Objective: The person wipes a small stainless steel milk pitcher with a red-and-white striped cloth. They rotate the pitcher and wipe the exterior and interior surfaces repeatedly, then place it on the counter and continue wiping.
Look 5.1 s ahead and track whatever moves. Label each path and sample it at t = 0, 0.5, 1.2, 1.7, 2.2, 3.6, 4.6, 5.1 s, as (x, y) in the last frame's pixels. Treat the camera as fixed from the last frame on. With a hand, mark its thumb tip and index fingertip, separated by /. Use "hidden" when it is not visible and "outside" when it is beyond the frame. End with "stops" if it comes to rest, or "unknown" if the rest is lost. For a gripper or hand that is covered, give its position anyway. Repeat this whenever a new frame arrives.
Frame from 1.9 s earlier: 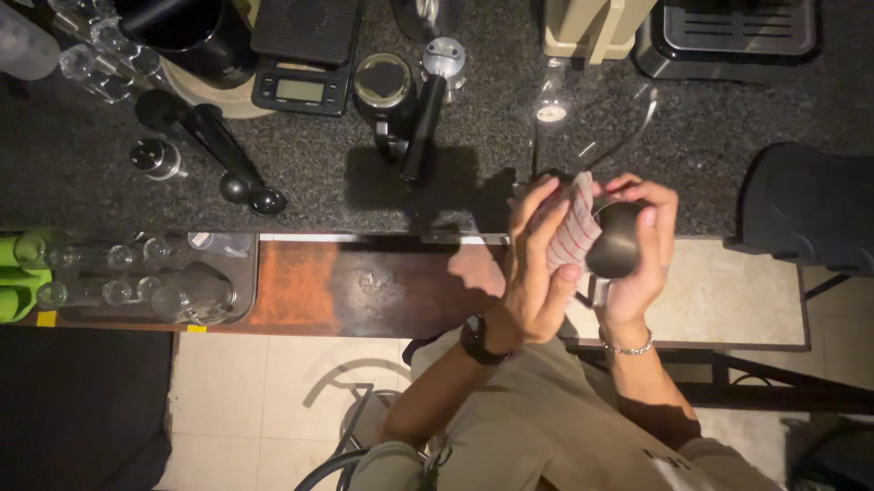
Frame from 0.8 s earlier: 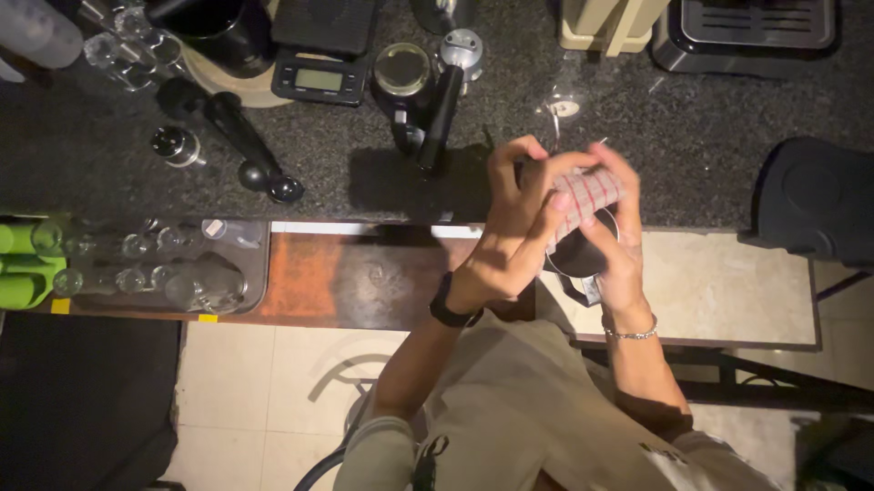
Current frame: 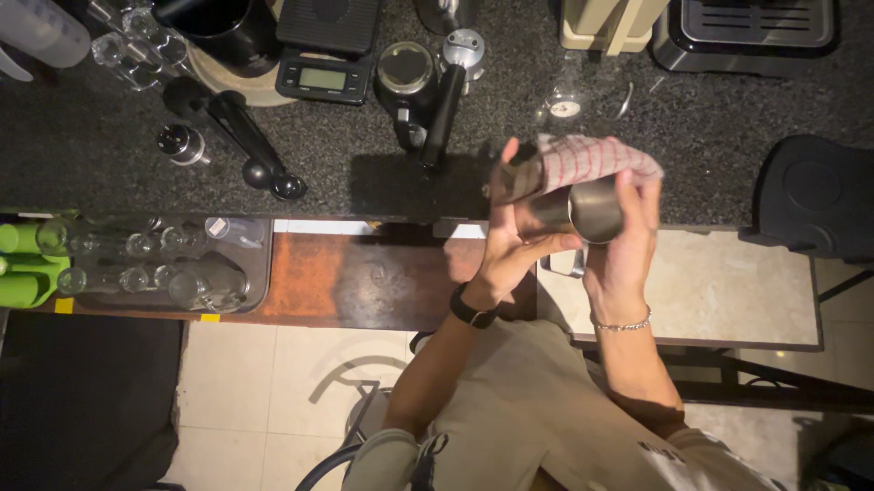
stainless steel gooseneck pitcher: (576, 211) (549, 183) (561, 172) (586, 186) (583, 187) (580, 175) (565, 162) (573, 167)
red-and-white striped cloth: (584, 161) (596, 166) (606, 167) (624, 148) (633, 149) (644, 150) (620, 191) (635, 185)
left hand: (577, 245)/(510, 142) (527, 208)/(520, 159) (538, 199)/(525, 158) (577, 211)/(560, 168) (592, 218)/(566, 156) (575, 197)/(547, 147) (558, 180)/(557, 134) (575, 193)/(554, 143)
right hand: (634, 174)/(628, 150) (592, 230)/(627, 218) (607, 205)/(614, 141) (647, 198)/(646, 139) (653, 183)/(642, 131) (644, 199)/(656, 139) (591, 244)/(622, 194) (607, 242)/(630, 187)

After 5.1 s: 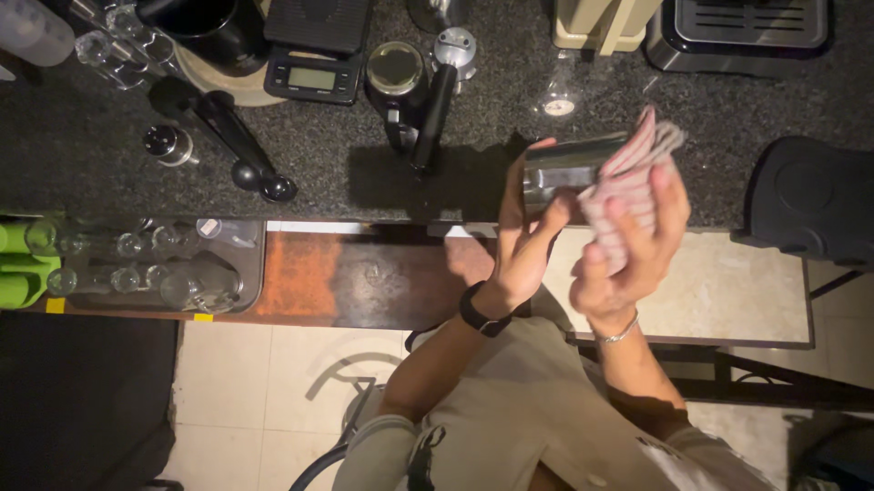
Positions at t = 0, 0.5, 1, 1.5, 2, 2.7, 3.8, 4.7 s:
stainless steel gooseneck pitcher: (567, 170) (583, 183) (593, 191) (573, 177) (573, 177) (567, 184) (614, 221) (577, 212)
red-and-white striped cloth: (628, 188) (662, 178) (646, 156) (630, 183) (630, 187) (621, 184) (655, 165) (607, 156)
left hand: (569, 196)/(549, 146) (592, 228)/(550, 144) (602, 247)/(566, 149) (578, 216)/(538, 142) (579, 219)/(542, 140) (544, 206)/(537, 137) (593, 263)/(583, 171) (553, 239)/(545, 160)
right hand: (601, 245)/(624, 190) (662, 238)/(675, 160) (678, 215)/(656, 152) (648, 217)/(635, 158) (639, 227)/(643, 160) (622, 231)/(643, 160) (675, 247)/(672, 171) (647, 227)/(666, 175)

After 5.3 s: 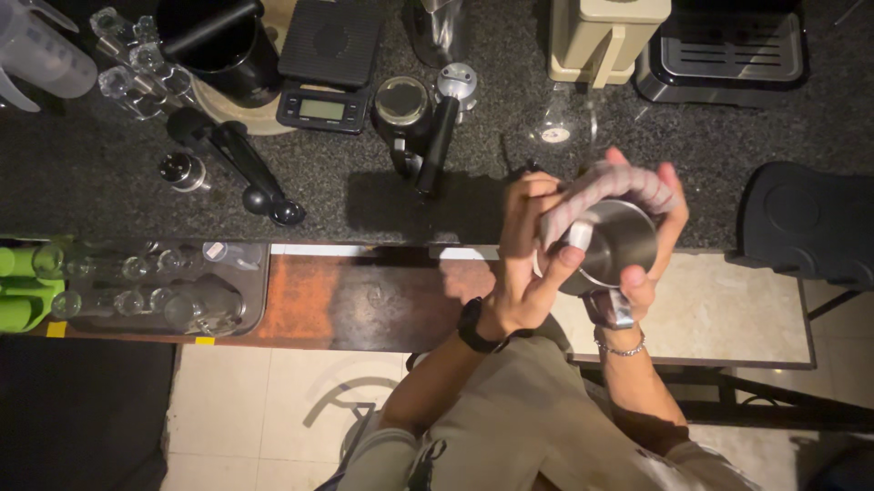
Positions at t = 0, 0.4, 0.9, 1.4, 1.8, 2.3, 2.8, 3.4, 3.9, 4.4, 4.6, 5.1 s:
stainless steel gooseneck pitcher: (608, 245) (617, 241) (633, 240) (628, 229) (618, 231) (622, 218) (632, 221) (640, 217) (619, 233) (634, 218) (610, 234) (639, 224)
red-and-white striped cloth: (605, 188) (601, 187) (589, 206) (585, 202) (575, 200) (571, 209) (577, 217) (582, 216) (578, 201) (576, 211) (569, 202) (583, 214)
left hand: (586, 252)/(571, 193) (561, 235)/(548, 196) (573, 269)/(539, 214) (588, 258)/(557, 179) (574, 254)/(562, 183) (581, 255)/(552, 179) (586, 263)/(562, 183) (596, 264)/(569, 184) (579, 262)/(566, 186) (583, 262)/(563, 185) (571, 252)/(564, 183) (581, 262)/(568, 192)
right hand: (629, 271)/(664, 166) (634, 261)/(700, 163) (656, 264)/(640, 176) (643, 250)/(640, 185) (637, 254)/(633, 182) (645, 259)/(628, 182) (653, 244)/(630, 183) (665, 244)/(644, 178) (685, 250)/(634, 188) (693, 237)/(643, 182) (683, 242)/(630, 190) (697, 245)/(645, 190)

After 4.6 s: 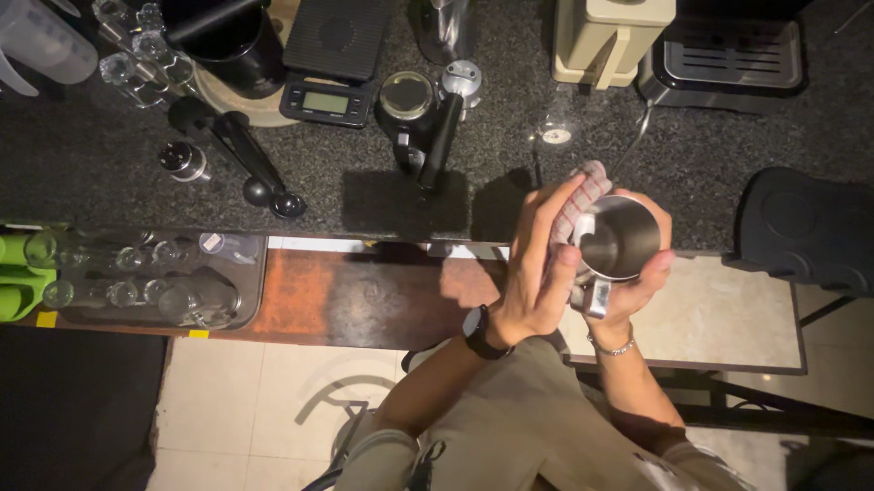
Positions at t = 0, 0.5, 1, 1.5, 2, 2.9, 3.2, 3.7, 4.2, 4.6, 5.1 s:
stainless steel gooseneck pitcher: (615, 240) (643, 231) (643, 238) (623, 247) (617, 237) (653, 235) (656, 234) (656, 228) (636, 240) (634, 256) (637, 277)
red-and-white striped cloth: (576, 207) (590, 220) (600, 225) (599, 216) (582, 215) (606, 223) (612, 220) (609, 215) (604, 211) (597, 231) (598, 265)
left hand: (578, 256)/(572, 188) (587, 266)/(575, 197) (599, 284)/(589, 205) (600, 273)/(591, 199) (584, 266)/(573, 195) (607, 270)/(597, 196) (611, 271)/(603, 198) (609, 263)/(596, 192) (605, 257)/(596, 188) (601, 279)/(592, 209) (602, 314)/(592, 246)
right hand: (687, 250)/(635, 198) (701, 253)/(650, 197) (697, 256)/(647, 207) (684, 242)/(627, 203) (658, 258)/(618, 203) (697, 247)/(652, 199) (702, 249)/(653, 201) (699, 242)/(654, 196) (681, 245)/(640, 200) (693, 262)/(643, 215) (690, 289)/(639, 240)

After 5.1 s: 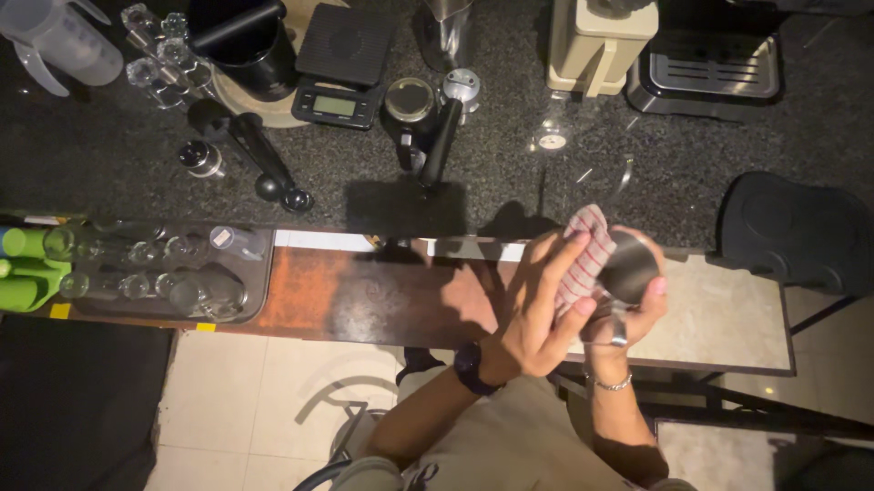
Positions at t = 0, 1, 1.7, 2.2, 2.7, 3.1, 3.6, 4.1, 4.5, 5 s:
stainless steel gooseneck pitcher: (624, 270) (590, 279) (578, 268) (570, 260) (579, 269) (580, 250) (541, 205) (540, 212) (547, 213) (536, 217)
red-and-white striped cloth: (584, 255) (526, 272) (522, 245) (499, 242) (521, 244) (516, 227) (475, 184) (468, 197) (473, 204) (477, 192)
left hand: (589, 302)/(579, 237) (528, 314)/(522, 252) (520, 292)/(518, 222) (498, 289)/(497, 222) (517, 288)/(519, 222) (516, 267)/(512, 199) (472, 223)/(468, 161) (474, 236)/(462, 170) (481, 232)/(473, 165) (483, 230)/(477, 168)
right hand: (673, 281)/(627, 236) (629, 297)/(593, 249) (615, 283)/(585, 233) (604, 278)/(577, 229) (614, 285)/(591, 236) (624, 265)/(590, 214) (592, 220)/(580, 168) (554, 223)/(569, 176) (561, 233)/(584, 186) (547, 234)/(574, 192)

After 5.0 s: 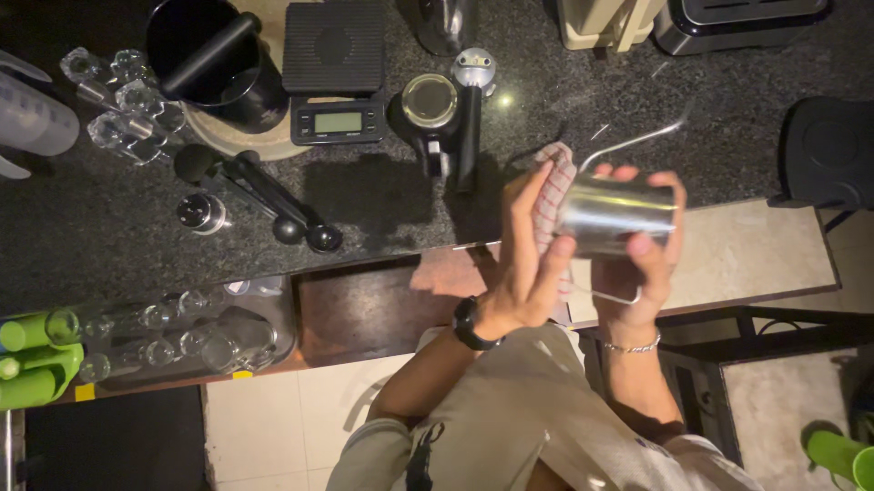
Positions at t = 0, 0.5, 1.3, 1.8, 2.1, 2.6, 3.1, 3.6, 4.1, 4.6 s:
stainless steel gooseneck pitcher: (617, 217) (605, 223) (603, 227) (622, 214) (592, 227) (605, 222) (597, 234) (607, 227) (626, 231) (629, 233)
red-and-white striped cloth: (550, 202) (545, 212) (541, 210) (548, 222) (534, 211) (538, 231) (550, 208) (557, 221) (568, 233) (567, 240)
left hand: (567, 244)/(544, 174) (558, 247)/(538, 180) (552, 242)/(534, 183) (556, 253)/(537, 187) (563, 251)/(537, 183) (559, 253)/(535, 191) (542, 243)/(535, 186) (561, 246)/(553, 182) (568, 256)/(565, 194) (567, 259)/(564, 196)
right hand: (642, 237)/(654, 182) (627, 242)/(648, 183) (620, 245)/(648, 187) (632, 239)/(673, 177) (637, 237)/(639, 175) (666, 239)/(625, 168) (637, 259)/(620, 181) (654, 244)/(631, 179) (672, 253)/(643, 191) (681, 253)/(659, 190)

